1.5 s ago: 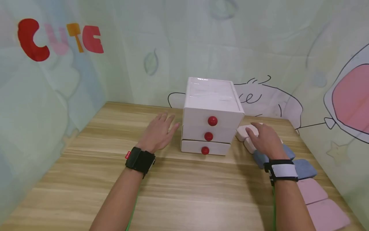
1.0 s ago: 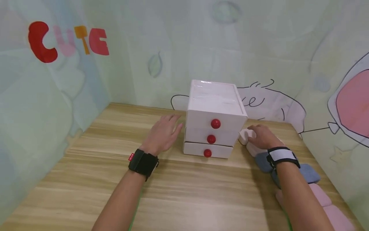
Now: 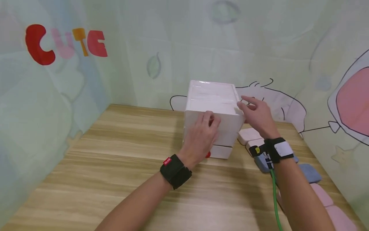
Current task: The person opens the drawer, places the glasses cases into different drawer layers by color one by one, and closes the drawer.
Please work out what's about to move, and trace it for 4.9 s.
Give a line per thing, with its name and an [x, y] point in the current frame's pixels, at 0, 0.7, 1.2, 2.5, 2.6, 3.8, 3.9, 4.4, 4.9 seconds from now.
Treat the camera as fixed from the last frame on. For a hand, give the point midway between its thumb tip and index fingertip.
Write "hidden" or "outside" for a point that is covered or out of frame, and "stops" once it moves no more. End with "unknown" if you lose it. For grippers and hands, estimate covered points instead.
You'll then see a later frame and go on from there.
white drawer with red knob: [215, 122] [214, 123] [215, 123] [216, 127] [216, 127] [216, 132] [216, 133] [216, 134] [216, 136]
left hand: [209, 125] [209, 125] [208, 129] [210, 137] [210, 138] [210, 147] [210, 148] [209, 151] [208, 153]

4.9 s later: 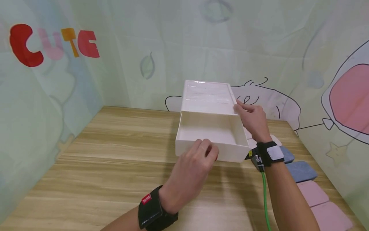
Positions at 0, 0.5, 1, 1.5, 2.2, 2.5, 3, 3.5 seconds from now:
white drawer with red knob: [212, 136] [212, 138] [213, 139] [213, 140] [213, 142] stops
left hand: [204, 153] [204, 156] [205, 159] [204, 162] [204, 166] [206, 168] stops

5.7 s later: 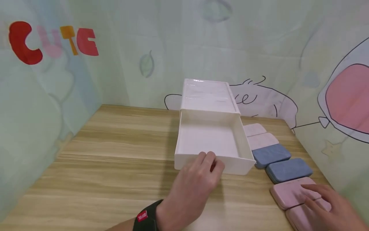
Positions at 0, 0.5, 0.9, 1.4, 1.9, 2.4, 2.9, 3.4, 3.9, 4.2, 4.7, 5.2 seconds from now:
pink glasses case: [311, 216] [311, 216] [312, 216] [312, 219] [311, 221] [307, 221] [304, 218] [303, 213] [302, 210] [303, 207] [300, 200] [298, 195]
right hand: [290, 189] [290, 207] [297, 216] [296, 218] [296, 217] [292, 218] [292, 214] [291, 210] [289, 205] [288, 202] [285, 195] [281, 190]

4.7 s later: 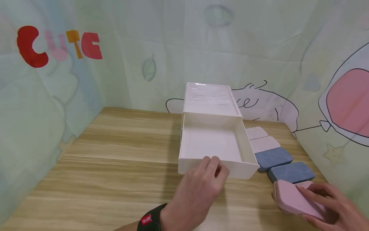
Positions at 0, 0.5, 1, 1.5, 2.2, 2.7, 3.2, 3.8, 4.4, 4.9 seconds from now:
pink glasses case: [304, 202] [302, 196] [302, 192] [301, 187] [299, 180] [298, 175] [298, 170] [294, 165] [290, 157] [284, 151]
right hand: [288, 198] [284, 193] [284, 189] [283, 184] [283, 178] [282, 173] [284, 168] [282, 164] [277, 157] [271, 151]

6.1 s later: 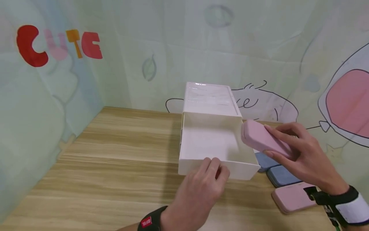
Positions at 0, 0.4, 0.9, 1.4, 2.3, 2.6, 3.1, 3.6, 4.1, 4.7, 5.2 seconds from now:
pink glasses case: [268, 141] [264, 138] [257, 135] [252, 132] [239, 127] [231, 125] [222, 123] [215, 125] [212, 126] [213, 134] [213, 134]
right hand: [258, 141] [254, 139] [248, 137] [243, 135] [229, 130] [222, 128] [213, 126] [204, 126] [201, 128] [201, 135] [201, 135]

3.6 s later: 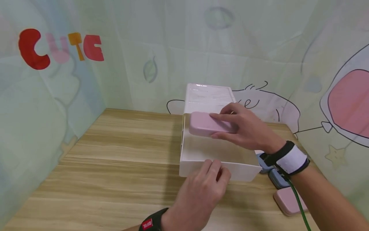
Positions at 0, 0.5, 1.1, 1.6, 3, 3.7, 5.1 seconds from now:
pink glasses case: [216, 126] [213, 127] [214, 135] [214, 135] [214, 134] [213, 132] [214, 130]
right hand: [205, 128] [202, 129] [202, 136] [202, 137] [202, 138] [204, 137] [221, 110]

